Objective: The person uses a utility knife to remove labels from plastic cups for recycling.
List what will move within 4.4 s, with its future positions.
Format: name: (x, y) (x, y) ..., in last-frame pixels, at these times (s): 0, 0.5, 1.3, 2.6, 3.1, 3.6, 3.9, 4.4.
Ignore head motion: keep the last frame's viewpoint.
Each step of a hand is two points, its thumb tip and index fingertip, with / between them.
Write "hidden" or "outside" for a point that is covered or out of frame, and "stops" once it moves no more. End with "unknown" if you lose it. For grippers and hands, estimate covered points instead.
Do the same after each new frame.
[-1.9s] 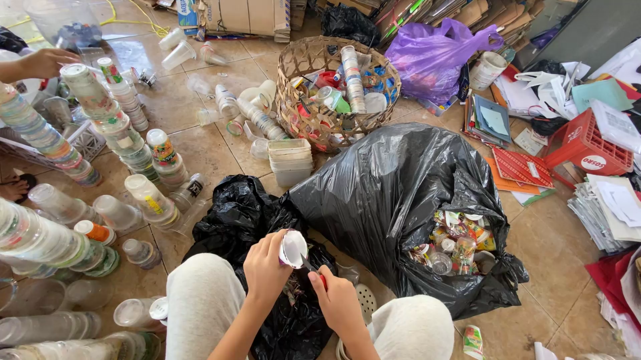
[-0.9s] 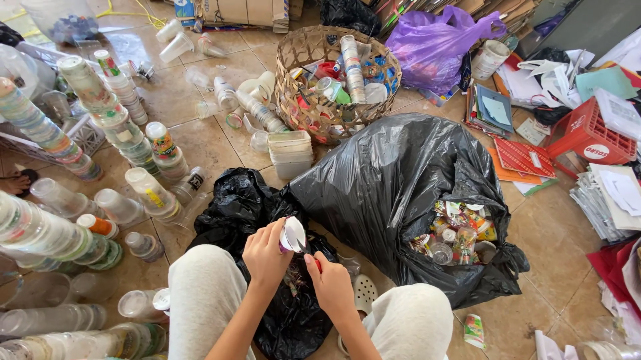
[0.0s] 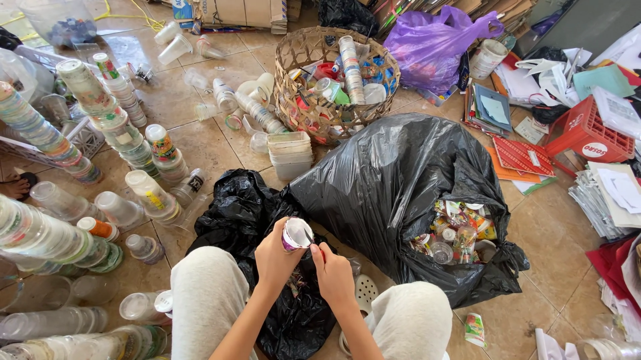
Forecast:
white plastic cup with purple label: (295, 235) (294, 236) (302, 241) (306, 246) (309, 248) (306, 242) (309, 248) (310, 254)
red utility knife: (319, 251) (316, 254) (326, 255) (328, 253) (332, 256) (330, 260) stops
left hand: (305, 245)/(289, 221) (305, 247)/(287, 221) (308, 249)/(296, 226) (311, 254)/(302, 230) (315, 256)/(307, 233) (312, 251)/(302, 226) (314, 258)/(307, 231) (316, 271)/(311, 243)
right hand: (315, 249)/(320, 262) (322, 249)/(317, 263) (335, 248)/(326, 262) (335, 246)/(329, 259) (337, 248)/(333, 262) (337, 253)/(334, 271) stops

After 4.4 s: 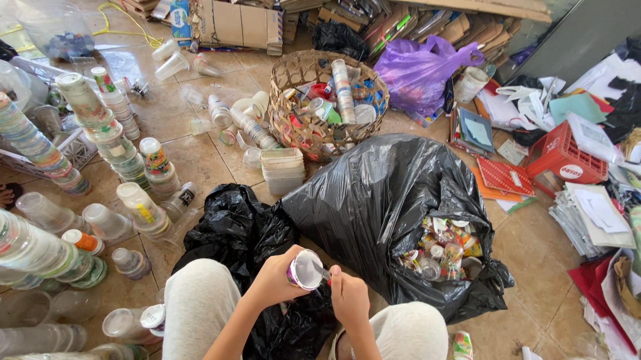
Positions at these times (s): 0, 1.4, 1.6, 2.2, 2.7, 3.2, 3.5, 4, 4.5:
white plastic cup with purple label: (304, 270) (307, 277) (303, 271) (299, 256) (295, 258) (303, 280) (283, 248) (264, 243) (153, 317)
red utility knife: (329, 279) (330, 279) (328, 286) (340, 282) (346, 279) (348, 270) (346, 271) (337, 266) (320, 262)
left hand: (311, 287)/(307, 259) (309, 297)/(313, 269) (306, 291)/(308, 261) (306, 271)/(295, 242) (300, 272)/(288, 247) (304, 294)/(308, 263) (293, 262)/(280, 233) (277, 259)/(263, 226) (161, 329)/(144, 307)
right hand: (335, 270)/(332, 286) (337, 273)/(330, 275) (335, 277)/(327, 278) (308, 280)/(320, 268) (319, 279)/(332, 271) (322, 269)/(331, 261) (319, 275)/(332, 267) (321, 258)/(321, 266) (304, 257)/(304, 264)

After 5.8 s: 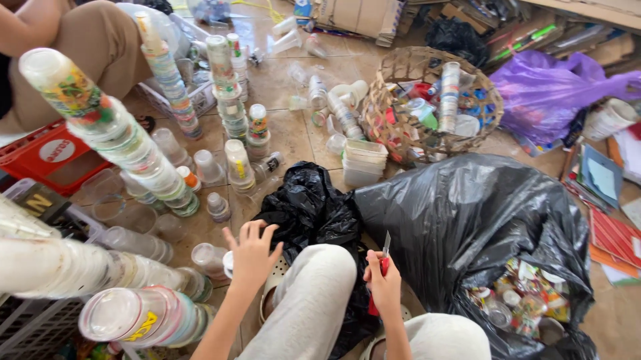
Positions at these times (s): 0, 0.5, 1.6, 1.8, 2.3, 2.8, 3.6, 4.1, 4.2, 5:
red utility knife: (384, 265) (433, 278) (455, 277) (462, 286) (463, 283) (454, 278) (451, 275) (442, 254) (433, 245) (419, 242)
white plastic cup with red label: hidden hidden outside outside outside outside outside (464, 298) (465, 283) (431, 251)
left hand: (280, 245)/(273, 227) (422, 290)/(423, 261) (433, 289)/(442, 282) (447, 298)/(454, 284) (458, 291)/(460, 278) (450, 285)/(449, 272) (444, 278)/(445, 266) (432, 262)/(436, 249) (427, 259)/(431, 246) (415, 256)/(422, 236)
right hand: (373, 255)/(367, 262) (445, 271)/(424, 253) (454, 269)/(467, 259) (468, 286)/(472, 273) (417, 353)/outside outside outside (440, 313)/(450, 305) (438, 295)/(452, 284) (416, 253)/(421, 238)

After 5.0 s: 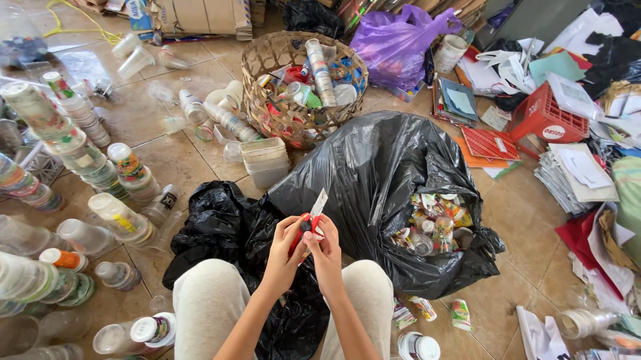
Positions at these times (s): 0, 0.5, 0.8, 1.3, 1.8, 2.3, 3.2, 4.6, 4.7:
red utility knife: (307, 225) (317, 233) (317, 232) (324, 259) (335, 264) (326, 262) (338, 255) (327, 257) (324, 257)
white plastic cup with red label: (314, 231) (300, 230) (290, 235) (275, 236) (288, 232) (309, 238) (306, 244) (294, 242) (292, 245)
left hand: (308, 241)/(308, 218) (300, 251)/(287, 209) (299, 247)/(289, 226) (282, 235)/(273, 216) (293, 239)/(283, 209) (320, 256)/(304, 215) (311, 247)/(304, 212) (317, 251)/(292, 222) (318, 251)/(287, 225)
right hand: (309, 237)/(310, 220) (329, 229)/(316, 218) (323, 235)/(314, 223) (318, 269)/(320, 249) (339, 270)/(333, 254) (325, 271)/(320, 247) (338, 263)/(339, 233) (330, 265)/(321, 240) (328, 268)/(319, 242)

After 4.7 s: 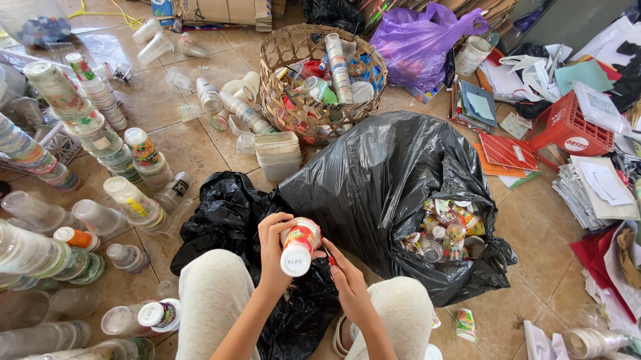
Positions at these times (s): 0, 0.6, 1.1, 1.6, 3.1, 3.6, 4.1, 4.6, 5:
red utility knife: (330, 259) (329, 251) (336, 296) (340, 304) (336, 256) (333, 254) (332, 255) (331, 264) (334, 259)
white plastic cup with red label: (299, 246) (310, 253) (315, 258) (318, 263) (317, 255) (309, 248) (303, 246) (301, 241) (307, 245)
left hand: (325, 253)/(295, 224) (308, 247)/(305, 226) (312, 258)/(312, 235) (313, 263)/(315, 244) (309, 239)/(313, 221) (317, 243)/(313, 229) (316, 250)/(307, 244) (316, 249)/(304, 244) (325, 257)/(312, 251)
right hand: (334, 270)/(325, 243) (334, 265)/(328, 239) (336, 265)/(325, 242) (336, 264)/(325, 243) (333, 262)/(335, 236) (332, 263)/(337, 235) (331, 263)/(333, 237) (329, 269)/(328, 241) (334, 266)/(336, 239)

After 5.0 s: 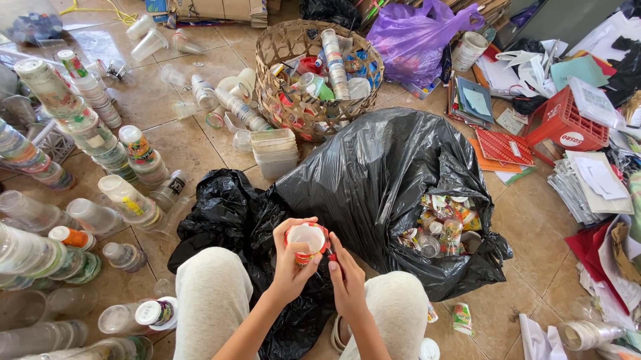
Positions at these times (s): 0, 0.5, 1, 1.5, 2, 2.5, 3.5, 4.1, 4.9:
left hand: (322, 255)/(309, 249) (317, 254)/(303, 242) (316, 261)/(310, 242) (307, 256)/(306, 233) (299, 252)/(299, 216) (307, 245)/(298, 218) (305, 243)/(292, 214) (301, 241)/(281, 217) (309, 249)/(297, 218)

